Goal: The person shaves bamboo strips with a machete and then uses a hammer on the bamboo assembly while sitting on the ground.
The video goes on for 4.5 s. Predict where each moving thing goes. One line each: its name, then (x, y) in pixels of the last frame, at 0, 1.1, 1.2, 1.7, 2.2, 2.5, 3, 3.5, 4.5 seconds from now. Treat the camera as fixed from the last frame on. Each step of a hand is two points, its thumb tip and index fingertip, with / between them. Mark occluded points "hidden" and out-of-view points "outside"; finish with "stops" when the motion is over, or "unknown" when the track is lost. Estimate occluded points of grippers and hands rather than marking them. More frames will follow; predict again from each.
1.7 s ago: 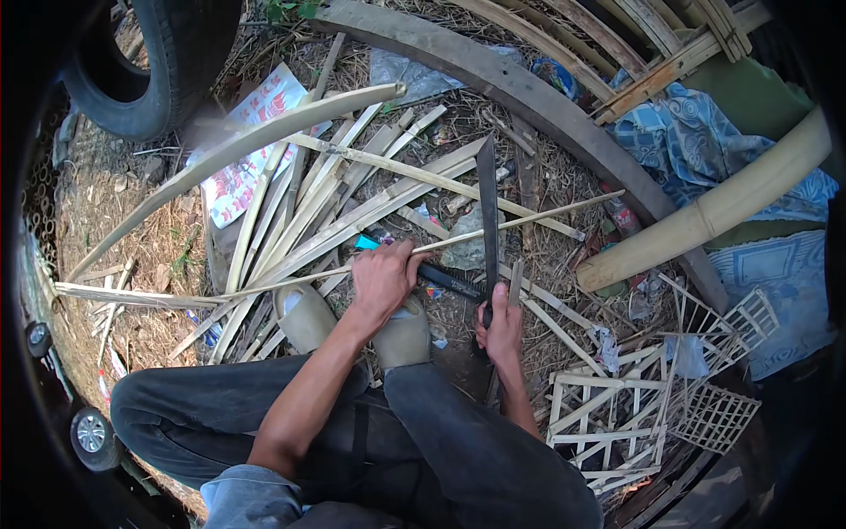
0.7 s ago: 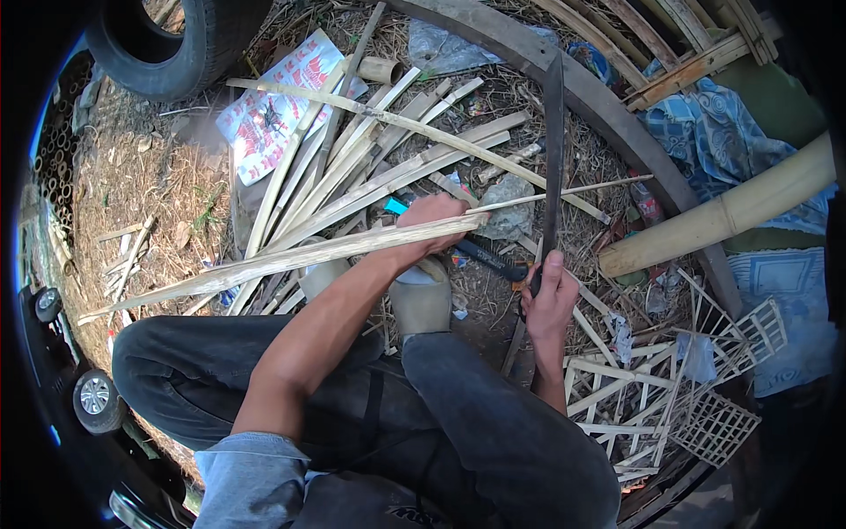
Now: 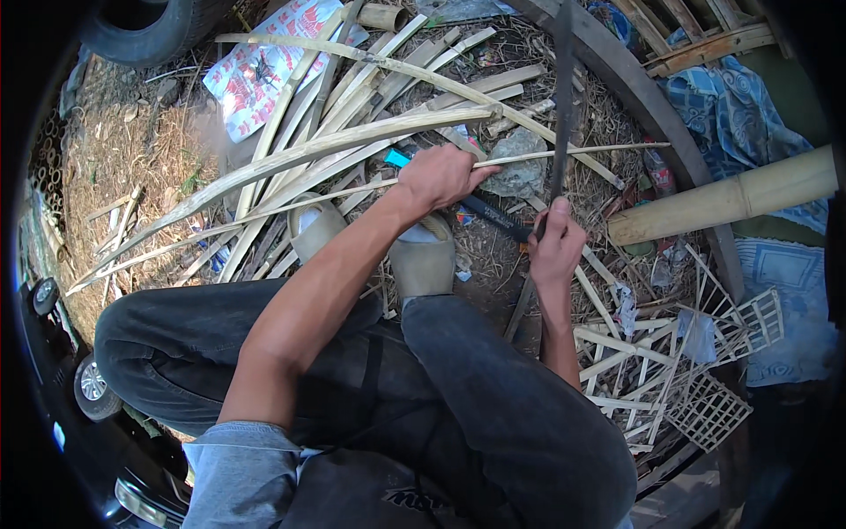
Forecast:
machete with black handle: (560, 139) (520, 138) (523, 152) (528, 153) (519, 139) (680, 149) (571, 138) (557, 128) (609, 123)
bamboo frame of two long strips with cross slats: (337, 194) (339, 195) (336, 197) (335, 188) (339, 202) (340, 191) (334, 196) (360, 194) (340, 196)
right hand: (557, 194)/(534, 233) (530, 183)/(521, 224) (532, 184)/(523, 225) (544, 180)/(520, 225) (530, 185)/(537, 209) (666, 210)/(606, 225) (573, 191)/(540, 231) (535, 199)/(517, 221) (563, 206)/(530, 211)

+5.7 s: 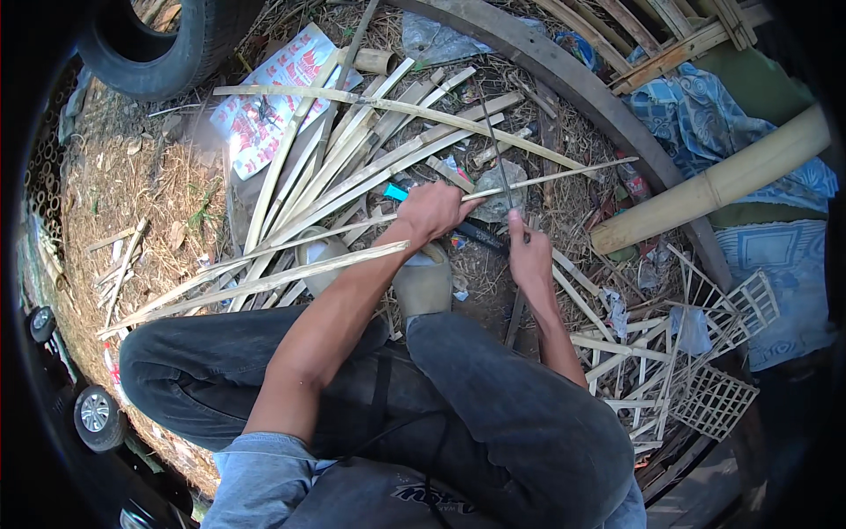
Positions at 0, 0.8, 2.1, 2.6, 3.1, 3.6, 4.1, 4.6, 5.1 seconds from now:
machete with black handle: (504, 179) (558, 153) (503, 182) (578, 148) (541, 164) (547, 158) (528, 147) (549, 153) (576, 173)
bamboo frame of two long strips with cross slats: (344, 229) (350, 229) (350, 226) (346, 226) (343, 228) (347, 222) (346, 222) (332, 228) (378, 238)
left hand: (480, 202)/(444, 211) (483, 202)/(446, 209) (481, 199)/(444, 205) (480, 203)/(445, 210) (482, 200)/(446, 208) (480, 196)/(437, 207) (478, 195)/(435, 215) (492, 195)/(448, 208) (517, 233)/(494, 223)
right hand: (517, 211)/(513, 243) (546, 214)/(529, 245) (516, 204)/(513, 243) (562, 210)/(535, 244) (548, 218)/(526, 249) (551, 210)/(523, 245) (501, 186)/(525, 191) (535, 196)/(546, 209) (522, 208)/(537, 226)

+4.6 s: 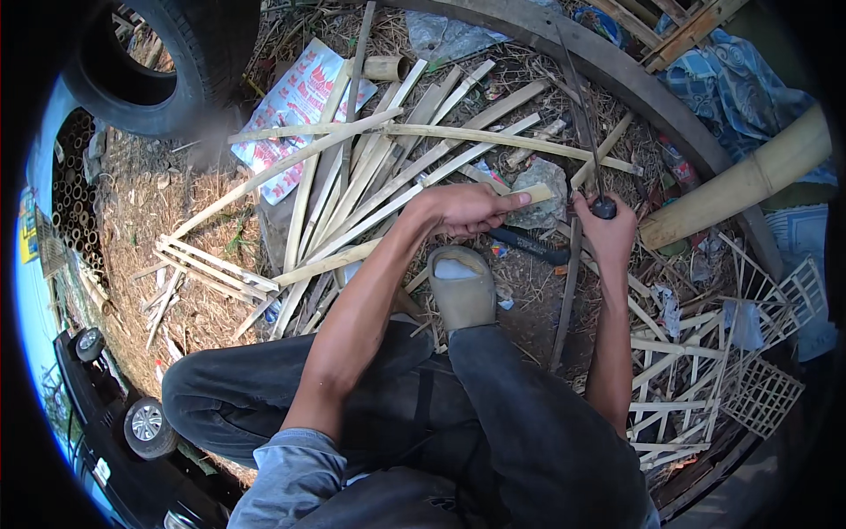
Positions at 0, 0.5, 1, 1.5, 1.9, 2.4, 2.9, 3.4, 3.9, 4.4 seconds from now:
machete with black handle: (590, 145) (620, 166) (630, 167) (619, 154) (628, 165) (631, 182) (597, 207) (589, 195) (617, 215) (657, 225)
bamboo frame of two long strips with cross slats: (364, 250) (416, 253) (356, 259) (362, 256) (399, 250) (412, 256) (414, 257) (380, 254) (357, 262) (434, 305)
left hand: (531, 199)/(484, 219) (561, 238)/(537, 227) (465, 238)/(449, 240) (473, 228)/(459, 217) (341, 130)/(327, 116) (330, 19)/(328, 1) (337, 18)/(297, 4) (453, 248)/(417, 214) (466, 237)/(429, 239) (444, 321)/(418, 313)
right hand: (578, 195)/(591, 208) (565, 210)/(583, 228) (570, 192)/(587, 205) (574, 172)/(582, 186) (578, 188)/(590, 200) (569, 207)/(583, 219) (548, 209)/(560, 221) (537, 196)/(551, 203) (578, 223)/(570, 235) (598, 263)/(597, 283)

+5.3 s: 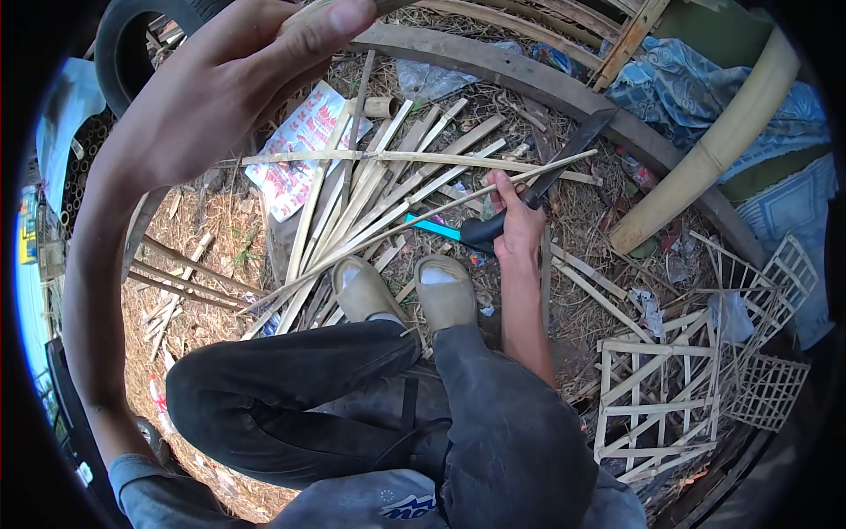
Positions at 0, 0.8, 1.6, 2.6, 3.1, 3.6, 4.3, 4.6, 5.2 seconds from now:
machete with black handle: (545, 181) (594, 218) (526, 219) (541, 228) (548, 244) (547, 202) (553, 194) (532, 205) (584, 173)
left hand: (372, 13)/(312, 64) (476, 202)/(461, 206) (475, 204)/(460, 203) (506, 208)/(489, 206) (511, 208)/(495, 204) (506, 212)/(491, 206) (502, 207)/(488, 202) (508, 208)/(492, 204) (502, 203)/(486, 199)
right hand: (514, 174)/(522, 171) (556, 241)/(555, 261) (535, 260)/(521, 290) (554, 274)/(537, 298) (574, 265)/(549, 301) (562, 243)/(540, 278) (563, 225)/(546, 265) (555, 235)/(538, 265) (570, 225)/(550, 266)

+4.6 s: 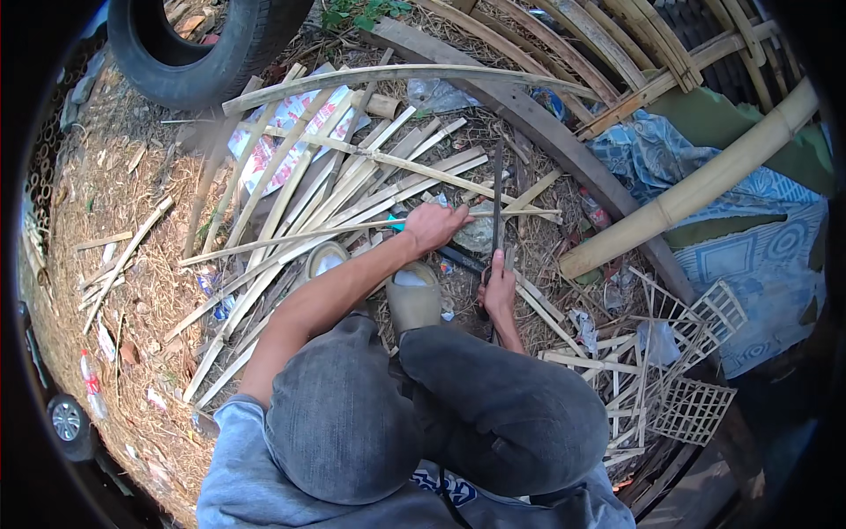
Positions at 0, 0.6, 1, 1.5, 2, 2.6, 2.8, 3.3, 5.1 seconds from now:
machete with black handle: (498, 225) (553, 206) (527, 207) (501, 238) (503, 253) (582, 210) (598, 238) (556, 228) (483, 244)
bamboo frame of two long strips with cross slats: (357, 226) (346, 227) (354, 223) (365, 223) (371, 235) (357, 237) (365, 235) (364, 235) (364, 247)
left hand: (472, 222)/(455, 216) (467, 217)/(450, 211) (464, 218)/(448, 211) (471, 219)/(453, 213) (472, 231)/(454, 225) (468, 231)/(452, 225) (471, 230)/(455, 224) (471, 231)/(455, 223) (446, 242)/(431, 235)
right hand: (516, 253)/(495, 277) (534, 248)/(510, 280) (534, 241)/(512, 275) (513, 258)/(498, 294) (521, 278)/(498, 305) (587, 272)/(543, 282) (555, 274)/(518, 283) (544, 270)/(515, 292) (484, 283)/(474, 312)

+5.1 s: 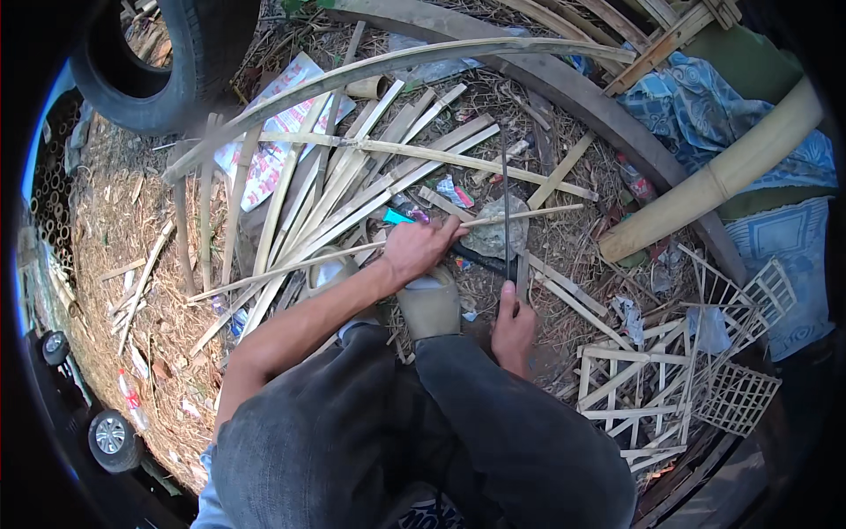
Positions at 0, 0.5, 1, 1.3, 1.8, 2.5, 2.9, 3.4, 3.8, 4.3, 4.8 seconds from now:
machete with black handle: (506, 231) (500, 241) (502, 241) (493, 234) (511, 237) (518, 233) (518, 233) (535, 245) (519, 246) (528, 226) (524, 227)
bamboo frame of two long strips with cross slats: (364, 249) (360, 231) (386, 220) (379, 232) (385, 182) (377, 171) (377, 176) (378, 207) (370, 209) stops
left hand: (462, 233)/(445, 226) (460, 237)/(444, 227) (466, 133)/(449, 86) (406, 69)/(394, 48) (454, 41)/(473, 4) (507, 153)/(488, 105) (494, 208)/(460, 210) (494, 225)/(464, 220) (487, 225)/(462, 217) (492, 225)/(468, 218) (501, 222)/(477, 217)
right hand: (508, 279)/(500, 311) (508, 295)/(494, 327) (503, 289)/(495, 322) (498, 290)/(489, 322) (511, 287)/(495, 320) (518, 280)/(498, 314) (520, 282)/(494, 314) (538, 297)/(513, 330) (523, 298)/(498, 328) (547, 261)/(520, 302) (555, 243)/(531, 285)

